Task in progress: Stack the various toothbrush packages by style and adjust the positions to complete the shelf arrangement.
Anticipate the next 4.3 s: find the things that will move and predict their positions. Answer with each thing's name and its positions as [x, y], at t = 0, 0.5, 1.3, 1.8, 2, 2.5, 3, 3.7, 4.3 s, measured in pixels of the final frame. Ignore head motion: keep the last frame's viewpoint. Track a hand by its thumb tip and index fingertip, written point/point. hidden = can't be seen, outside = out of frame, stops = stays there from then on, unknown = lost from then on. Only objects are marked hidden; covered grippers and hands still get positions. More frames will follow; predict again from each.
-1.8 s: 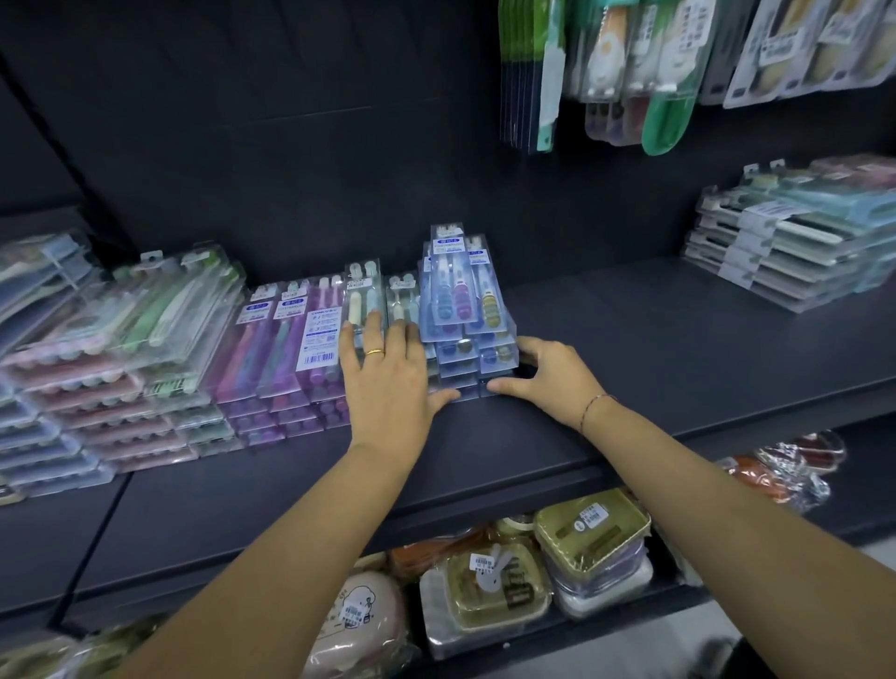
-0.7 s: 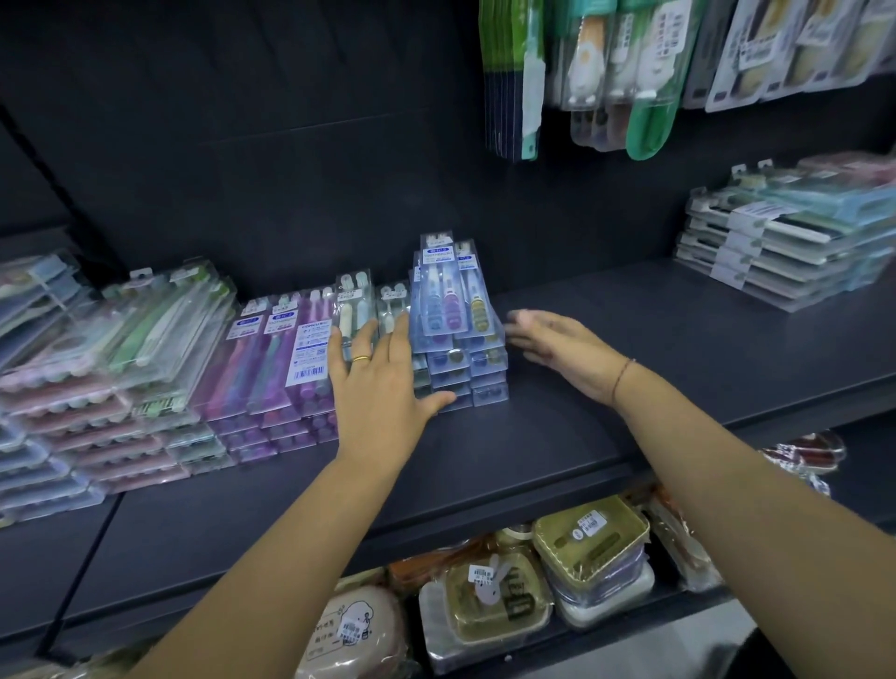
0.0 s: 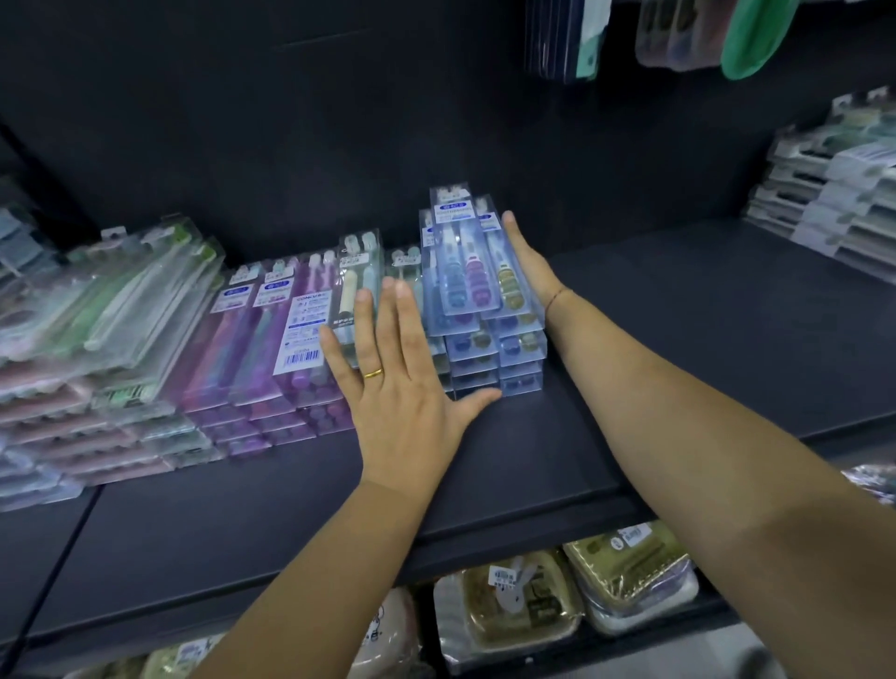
left hand: [499, 382]/[390, 276] [495, 358]/[393, 286] [489, 339]/[423, 267] [518, 339]/[419, 238] [522, 339]/[408, 236] [522, 344]/[407, 249] [501, 278]/[434, 227] [493, 329]/[448, 248] [490, 325]/[446, 258]
right hand: [497, 217]/[466, 250] [505, 220]/[473, 257] [488, 368]/[513, 257] [549, 227]/[522, 243] [487, 170]/[477, 205] [474, 202]/[475, 206] [509, 221]/[474, 248] [500, 348]/[495, 253] [490, 334]/[495, 244]

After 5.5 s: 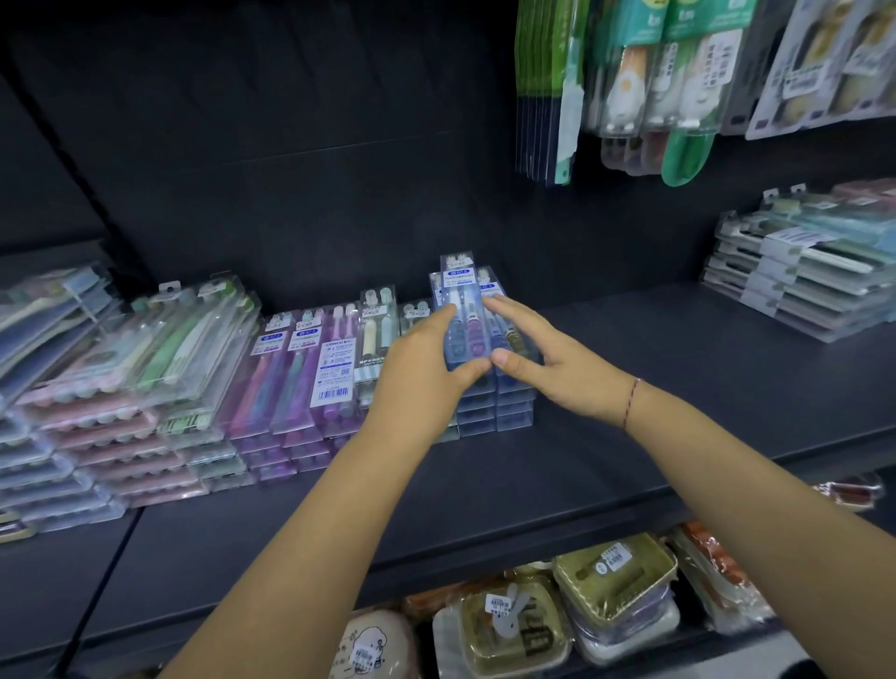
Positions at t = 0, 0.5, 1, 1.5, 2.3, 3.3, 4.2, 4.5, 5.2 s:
left hand: [490, 356]/[453, 294] [493, 358]/[463, 320] [481, 380]/[458, 313] [477, 391]/[456, 308] [477, 406]/[448, 310] [492, 313]/[468, 291] [390, 360]/[349, 303] [393, 406]/[373, 329] [386, 396]/[380, 343]
right hand: [490, 353]/[479, 296] [491, 351]/[477, 305] [499, 402]/[496, 303] [503, 405]/[502, 300] [505, 418]/[516, 298] [484, 381]/[482, 302] [503, 325]/[503, 258] [364, 282]/[365, 247] [362, 322]/[389, 298]

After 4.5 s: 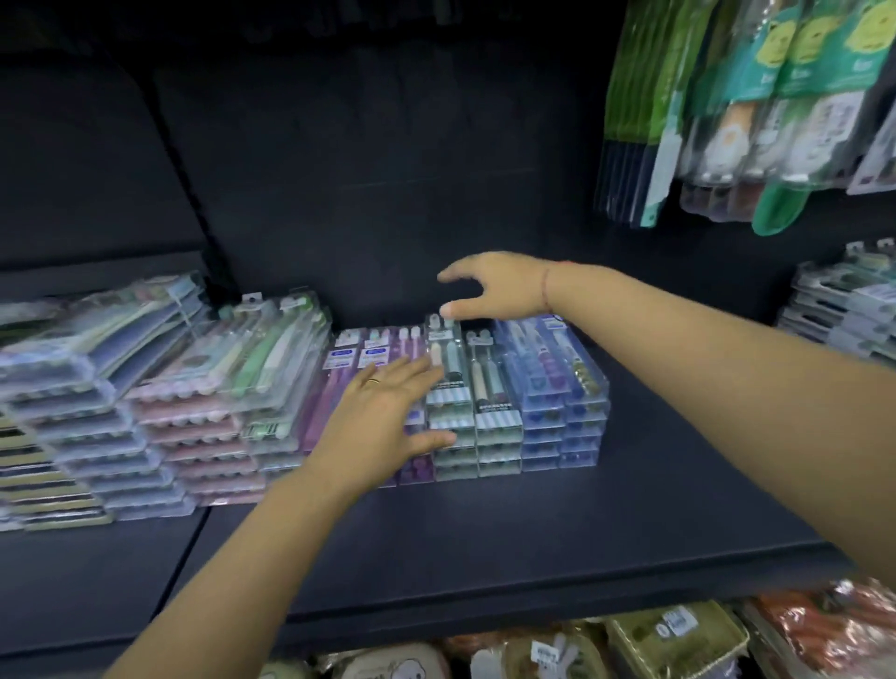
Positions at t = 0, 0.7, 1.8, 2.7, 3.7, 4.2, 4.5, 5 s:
stack of clear black-and-white toothbrush packs: [844, 315] [844, 315] [844, 315] [894, 331] [826, 369] [689, 380] [656, 386] [624, 374]
left hand: [461, 433]/[445, 355] [455, 422]/[451, 369] [474, 409]/[447, 344] [854, 439]/[801, 391] [884, 427]/[782, 363] [579, 372]/[502, 330] [582, 380]/[492, 338] [578, 383]/[491, 350]
right hand: [442, 308]/[441, 274] [428, 345]/[453, 324] [449, 311]/[453, 264] outside [749, 445]/[793, 429] [721, 474]/[686, 401] [663, 465]/[646, 391] [616, 449]/[612, 387]

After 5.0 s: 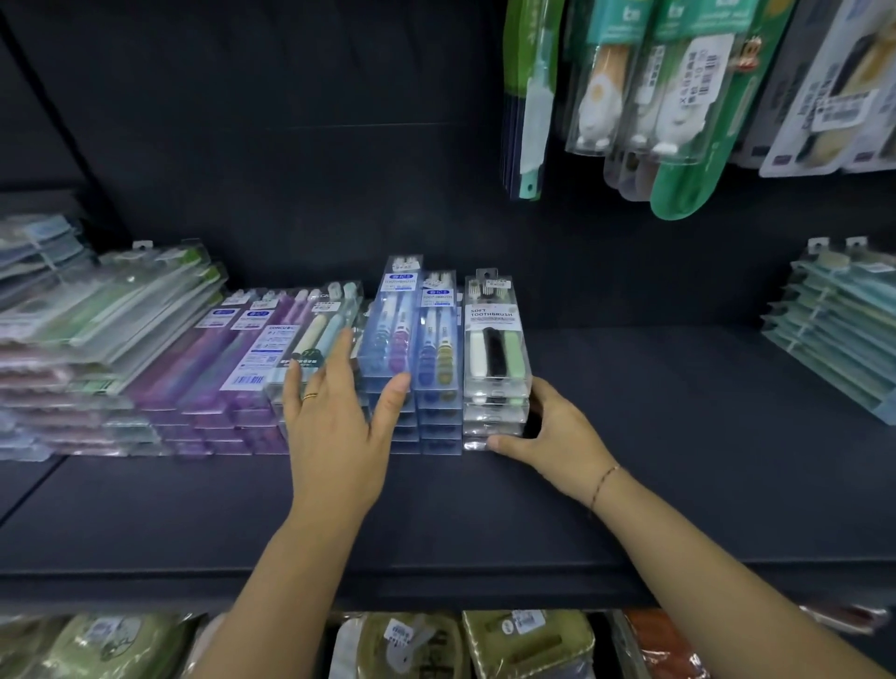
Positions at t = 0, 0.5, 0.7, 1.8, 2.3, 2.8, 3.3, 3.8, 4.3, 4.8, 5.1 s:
single blue toothbrush pack: [391, 322] [421, 313] [421, 313] [400, 322] [399, 322] [389, 317] stops
left hand: [399, 369]/[344, 323] [450, 398]/[428, 364] [427, 387]/[400, 352] [385, 364]/[375, 323] [392, 374]/[369, 340] [542, 508]/[523, 445] [522, 485]/[507, 440] [530, 491]/[510, 433] [536, 482]/[515, 415] [536, 476]/[515, 414] [534, 473]/[513, 412]
right hand: [485, 442]/[502, 375] [488, 432]/[513, 352] [508, 420]/[531, 329] [409, 360]/[403, 325] [503, 298]/[495, 285] [508, 286]/[486, 307] [509, 287]/[485, 309] [507, 290]/[484, 304] [505, 289]/[485, 300] [509, 287]/[497, 280] [507, 289]/[493, 286]

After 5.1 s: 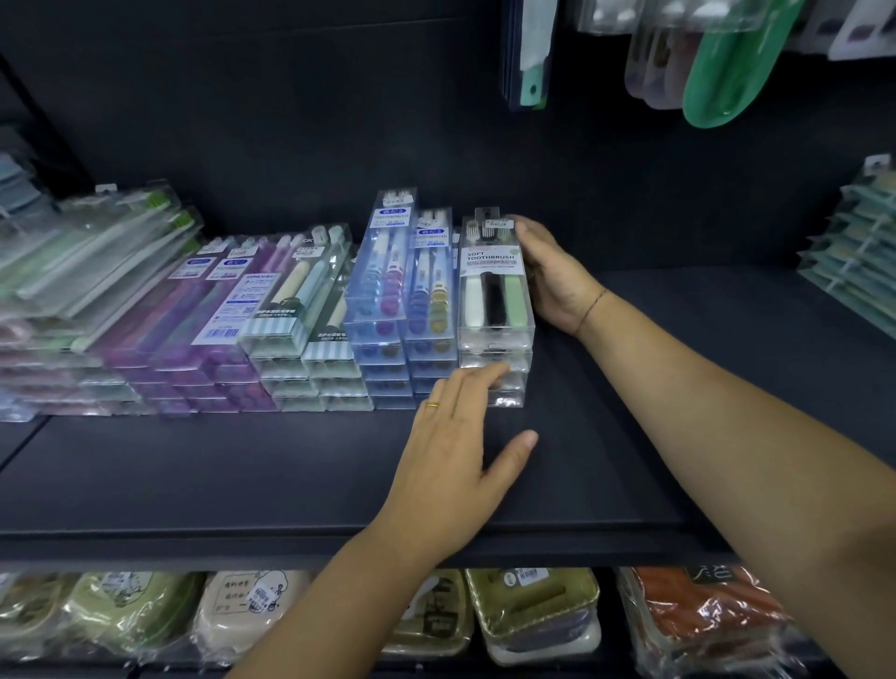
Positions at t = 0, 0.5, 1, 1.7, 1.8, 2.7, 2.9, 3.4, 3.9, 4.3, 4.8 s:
stack of teal toothbrush boxes: [858, 249] [858, 249] [858, 249] outside outside [644, 318] [605, 334] [588, 318] [585, 312] stops
left hand: [536, 428]/[514, 362] [615, 439]/[597, 380] outside/[892, 307] outside/[876, 276] outside/[873, 276] [667, 366]/[611, 328] [603, 435]/[573, 384] [541, 400]/[524, 414] [538, 391]/[521, 409] [531, 391]/[518, 410] [529, 388]/[518, 411]
right hand: [510, 227]/[496, 225] [630, 254]/[615, 243] outside outside outside [655, 401]/[660, 344] [611, 421]/[618, 338] [586, 403]/[597, 313] [589, 393]/[596, 317] [645, 362]/[627, 314] [604, 250]/[595, 277]

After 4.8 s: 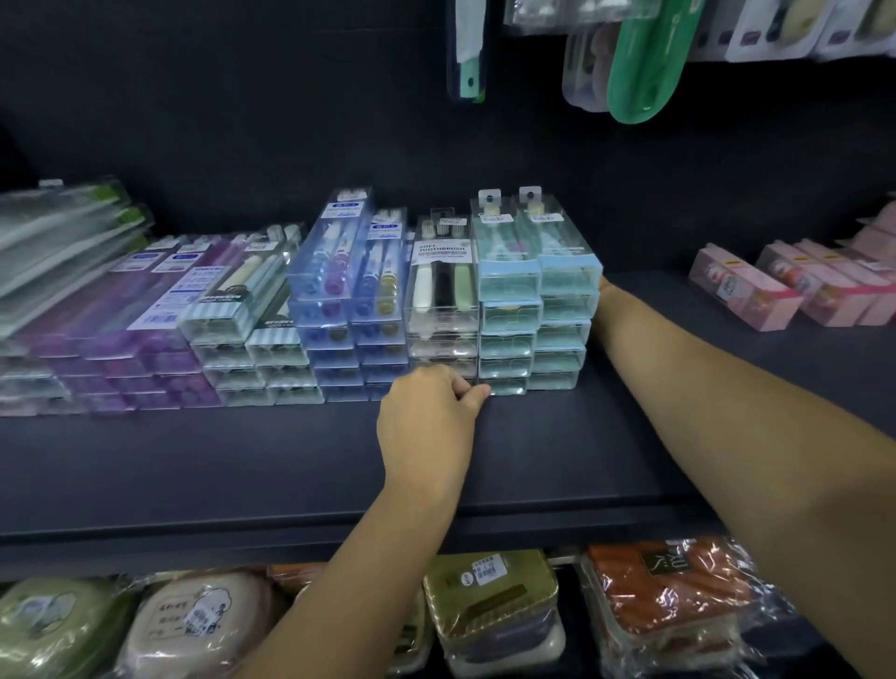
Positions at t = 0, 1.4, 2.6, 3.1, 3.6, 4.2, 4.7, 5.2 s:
single pink toothbrush box: [743, 287] [743, 287] [743, 287] [752, 280] [726, 278] [650, 308] [612, 197] [664, 243]
bunch of three pink toothbrush boxes: [829, 283] [829, 283] [829, 283] [839, 274] [801, 296] [727, 338] [613, 331] [687, 371]
left hand: [482, 376]/[471, 399] [506, 317]/[495, 250] [657, 317]/[623, 244] [834, 292]/[757, 254] [797, 289]/[744, 258] [724, 342]/[702, 303] [632, 269]/[619, 175] [667, 341]/[707, 269]
right hand: [553, 247]/[544, 271] [549, 322]/[574, 233] [668, 268]/[673, 214] [817, 291]/[840, 257] [790, 300]/[785, 278] [724, 337]/[697, 323] [610, 322]/[590, 339] [687, 240]/[685, 222]

